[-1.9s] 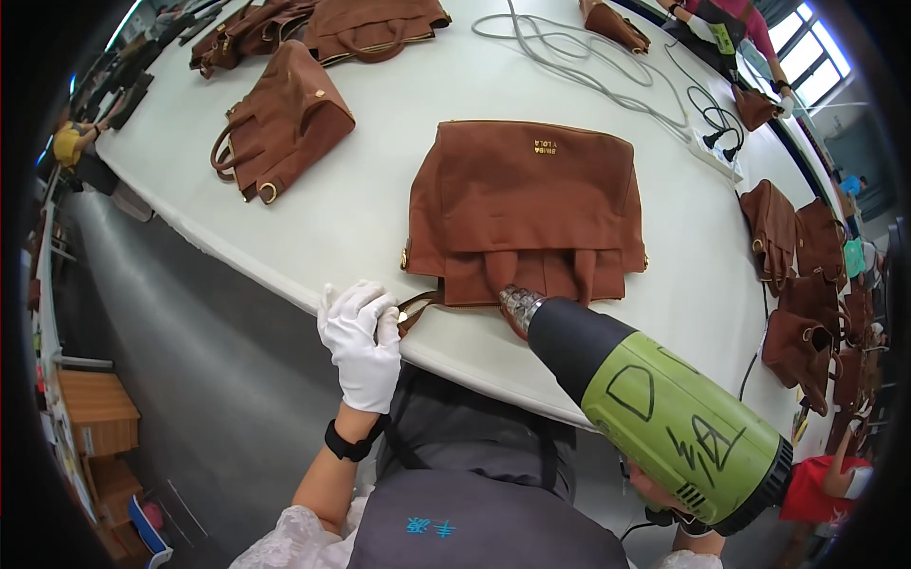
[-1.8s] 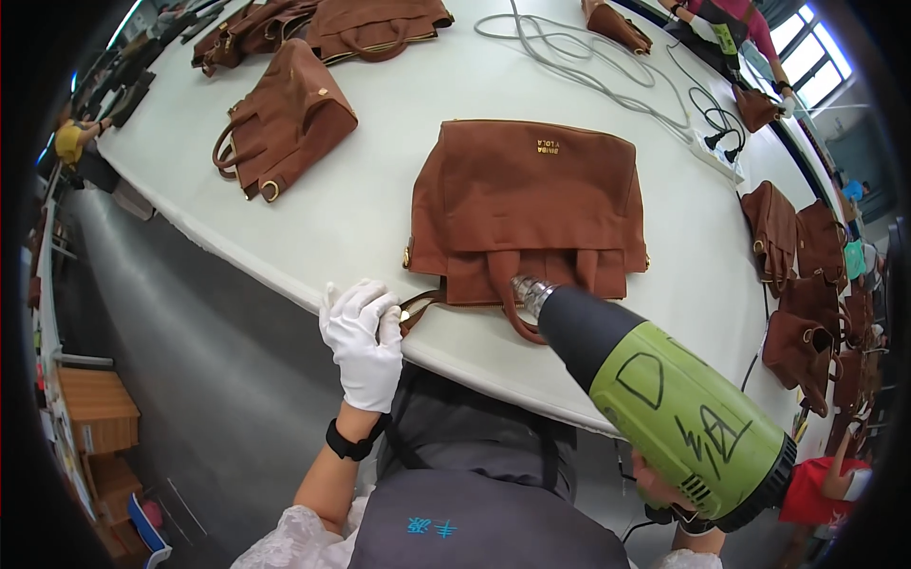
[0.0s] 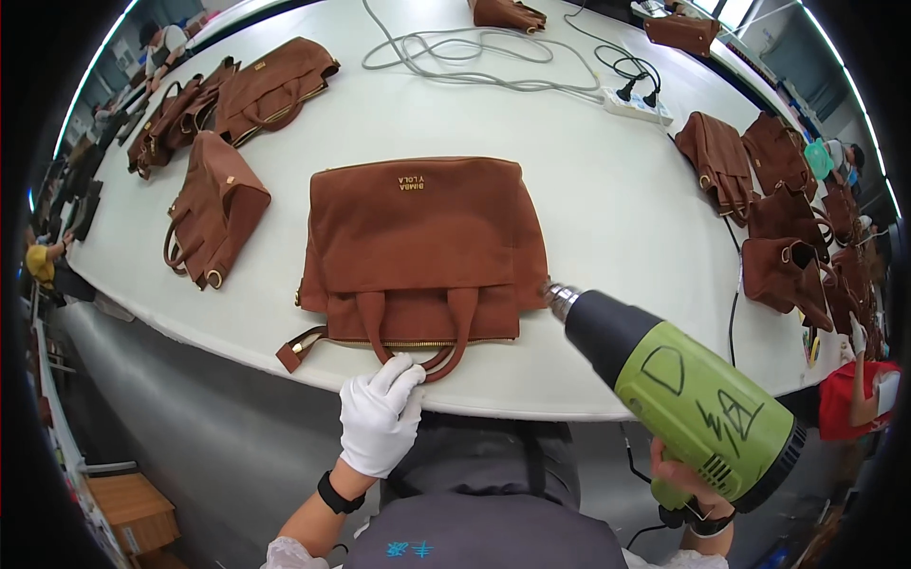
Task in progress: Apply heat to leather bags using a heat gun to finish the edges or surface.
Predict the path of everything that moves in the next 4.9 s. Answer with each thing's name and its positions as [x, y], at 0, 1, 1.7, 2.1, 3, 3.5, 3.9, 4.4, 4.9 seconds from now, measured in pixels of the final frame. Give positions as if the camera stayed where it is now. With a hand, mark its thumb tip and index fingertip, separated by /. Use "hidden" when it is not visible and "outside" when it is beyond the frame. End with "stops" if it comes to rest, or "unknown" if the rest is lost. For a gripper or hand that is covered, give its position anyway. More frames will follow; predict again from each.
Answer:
green and black heat gun: [680, 391] [707, 348] [689, 365] [665, 362] [665, 328] [694, 376] [720, 348] [708, 358] [616, 349]
brown leather handbag with gold lettering: [423, 256] [421, 267] [396, 248] [389, 246] [393, 245] [389, 223] [395, 182] [469, 224] [469, 224]
left hand: [413, 394]/[419, 375] [395, 399]/[395, 385] [349, 355]/[349, 333] [343, 349]/[355, 331] [346, 350]/[355, 331] [341, 321]/[330, 307] [352, 301]/[345, 280] [448, 343]/[450, 340] [328, 330]/[318, 319]
right hand: [675, 452]/[673, 415] [661, 439]/[682, 380] [666, 451]/[665, 391] [654, 448]/[647, 389] [638, 424]/[635, 376] [677, 476]/[678, 408] [703, 450]/[696, 388] [700, 461]/[677, 408] [600, 437]/[597, 389]

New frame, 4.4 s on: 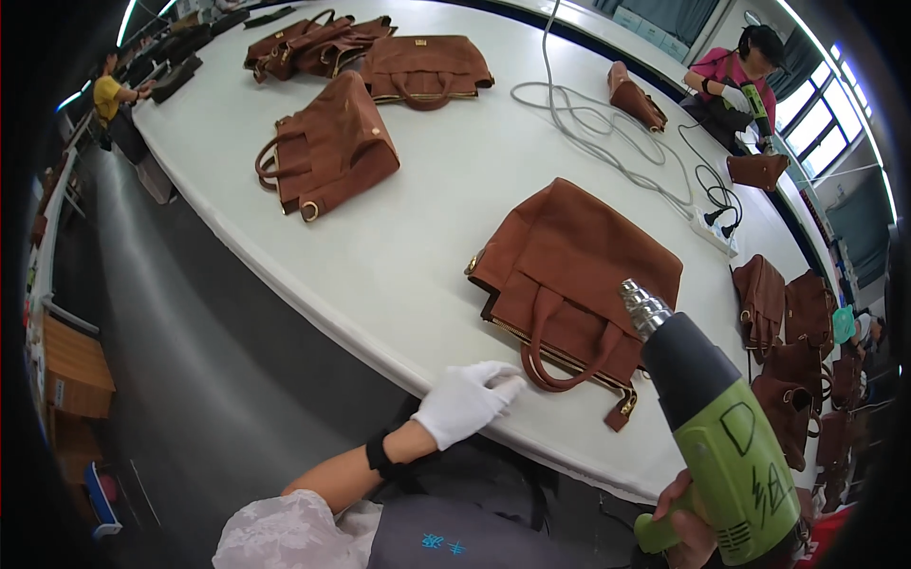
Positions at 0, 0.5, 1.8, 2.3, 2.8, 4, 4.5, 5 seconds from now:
green and black heat gun: [719, 434] [647, 418] [671, 470] [690, 469] [708, 468] [636, 330] [708, 344] [666, 452]
brown leather handbag with gold lettering: [576, 284] [576, 284] [576, 284] [576, 284] [579, 291] [549, 290] [553, 296] [472, 256]
left hand: [512, 374]/[512, 371] [403, 320]/[402, 307] [392, 322]/[397, 309] [415, 346]/[420, 324] [533, 397]/[559, 382] [540, 408]/[558, 387] [534, 404]/[541, 385] [377, 260]/[364, 231]
right hand: [697, 508]/[687, 467] [615, 484]/[622, 446] [645, 518]/[660, 477] [655, 519]/[676, 491] [681, 509]/[687, 484] [606, 404]/[609, 377] [674, 418]/[680, 366] [651, 514]/[652, 471]

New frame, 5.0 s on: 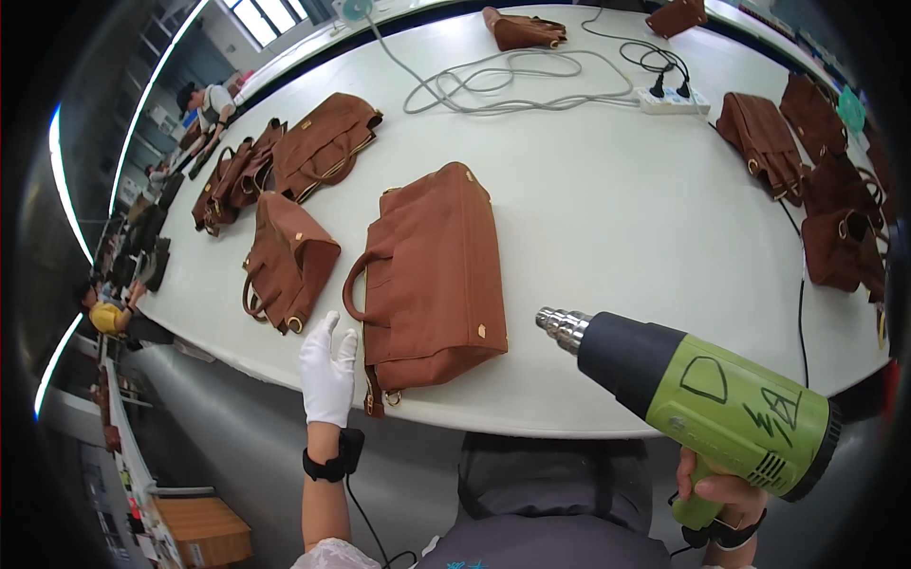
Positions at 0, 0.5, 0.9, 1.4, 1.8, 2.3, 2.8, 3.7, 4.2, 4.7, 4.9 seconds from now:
green and black heat gun: [705, 398] [686, 318] [655, 315] [648, 335] [622, 434] [655, 398] hidden hidden hidden [775, 309] [776, 294]
brown leather handbag with gold lettering: [434, 282] [411, 288] [394, 302] [394, 304] [396, 300] [379, 296] [606, 233] [833, 322] [843, 328] stops
left hand: [352, 336]/[333, 317] [344, 296]/[344, 276] [343, 273]/[350, 254] [341, 271]/[348, 253] [343, 267]/[344, 253] [318, 263]/[323, 265] [622, 129]/[632, 114] unknown
right hand: [702, 483]/[698, 425] [667, 394]/[652, 365] [661, 380]/[643, 369] [652, 409]/[635, 392] [629, 504]/[611, 460] [638, 479]/[623, 463] [778, 558]/[801, 513] unknown

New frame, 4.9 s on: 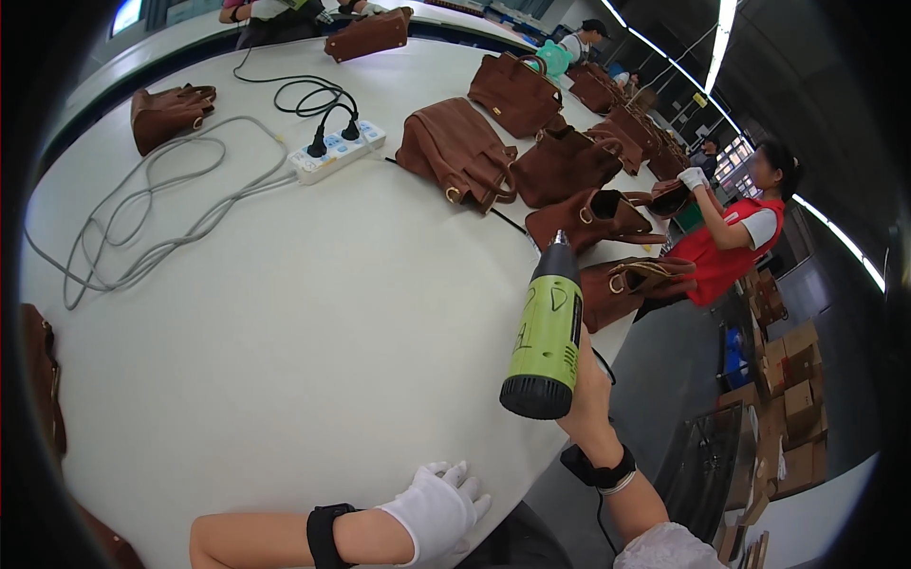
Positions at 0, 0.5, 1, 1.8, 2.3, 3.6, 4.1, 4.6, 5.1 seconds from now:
green and black heat gun: [545, 334] [537, 352] [589, 454] [582, 556] [679, 530] [599, 500] [538, 524] [493, 532] [466, 535]
brown leather handbag with gold ring: [669, 198] [669, 198] [669, 198] [669, 198] [641, 355] outside outside outside outside
left hand: [464, 540]/[477, 498] [452, 531]/[469, 499] [439, 532]/[455, 496] [545, 428]/[539, 371] [669, 347]/[689, 309] outside outside stops
right hand: [538, 373]/[571, 315] [525, 391]/[565, 333] [570, 495]/[602, 448] [573, 556]/[632, 509] [658, 525]/[697, 489] outside/[530, 568] [358, 543]/[330, 510] outside/[502, 559] [515, 568]/[469, 553]

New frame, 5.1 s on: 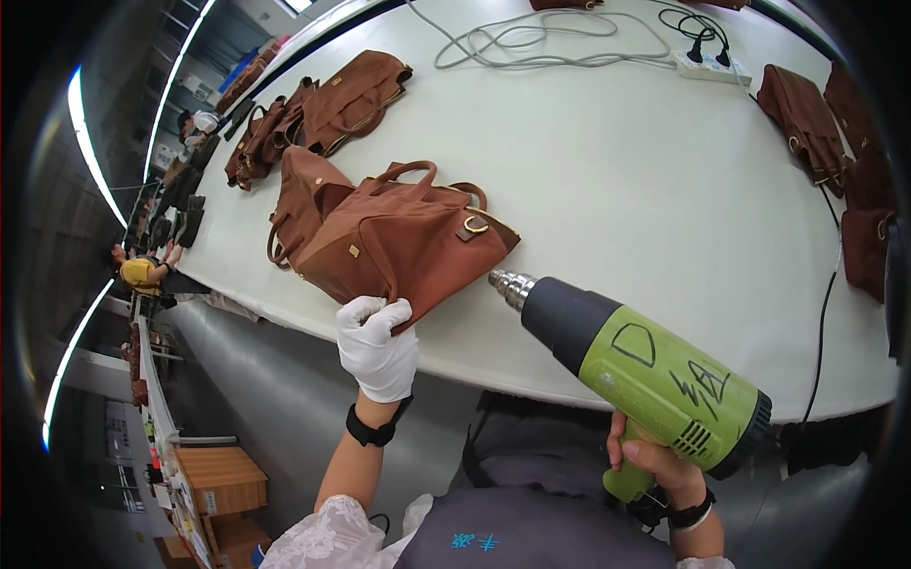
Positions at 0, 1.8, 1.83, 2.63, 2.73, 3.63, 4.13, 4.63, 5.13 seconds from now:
green and black heat gun: [641, 370] [656, 347] [656, 347] [661, 354] [669, 351] [704, 384] [699, 404] [702, 401] [657, 371]
brown leather handbag with gold ring: [406, 248] [406, 241] [406, 242] [402, 241] [402, 241] [409, 226] [396, 225] [394, 238] [393, 237]
left hand: [399, 318]/[404, 306] [389, 314]/[391, 302] [388, 314]/[391, 301] [385, 309]/[385, 299] [384, 309]/[385, 299] [435, 267]/[482, 244] [453, 278]/[476, 243] [458, 294]/[460, 287] [379, 259]/[367, 240]
right hand: [628, 448]/[619, 396] [655, 424]/[641, 383] [655, 424]/[640, 383] [647, 442]/[636, 395] [653, 441]/[641, 393] [680, 471]/[674, 422] [666, 482]/[669, 431] [666, 482]/[664, 430] [640, 451]/[632, 402]

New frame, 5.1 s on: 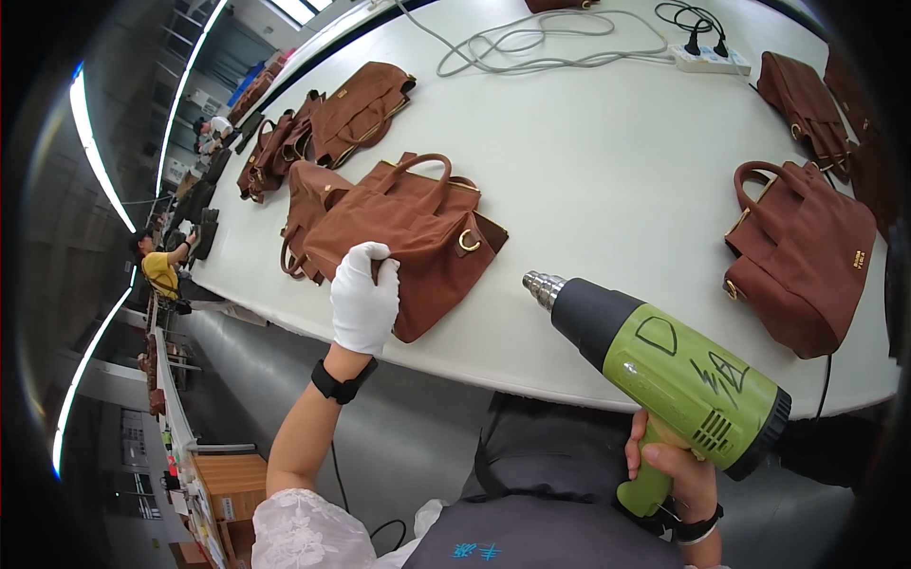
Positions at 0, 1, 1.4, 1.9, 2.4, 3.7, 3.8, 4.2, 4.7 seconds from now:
green and black heat gun: [666, 370] [622, 336] [613, 351] [632, 367] [619, 379] [656, 355] [648, 378] [692, 342] [604, 315]
brown leather handbag with gold ring: [406, 245] [393, 226] [406, 233] [417, 248] [420, 249] [425, 254] [419, 260] [415, 264] [415, 267]
left hand: [392, 266]/[380, 248] [318, 232]/[301, 220] [336, 234]/[321, 223] [367, 250]/[352, 234] [364, 249]/[350, 233] [392, 268]/[378, 251] [408, 281]/[389, 257] [466, 368]/[463, 354] [331, 288]/[328, 277]
right hand: [648, 451]/[642, 402] [618, 444]/[605, 376] [599, 459]/[589, 398] [615, 463]/[610, 409] [612, 474]/[608, 405] [645, 461]/[636, 397] [653, 470]/[643, 409] [683, 483]/[685, 405] [626, 475]/[613, 386]

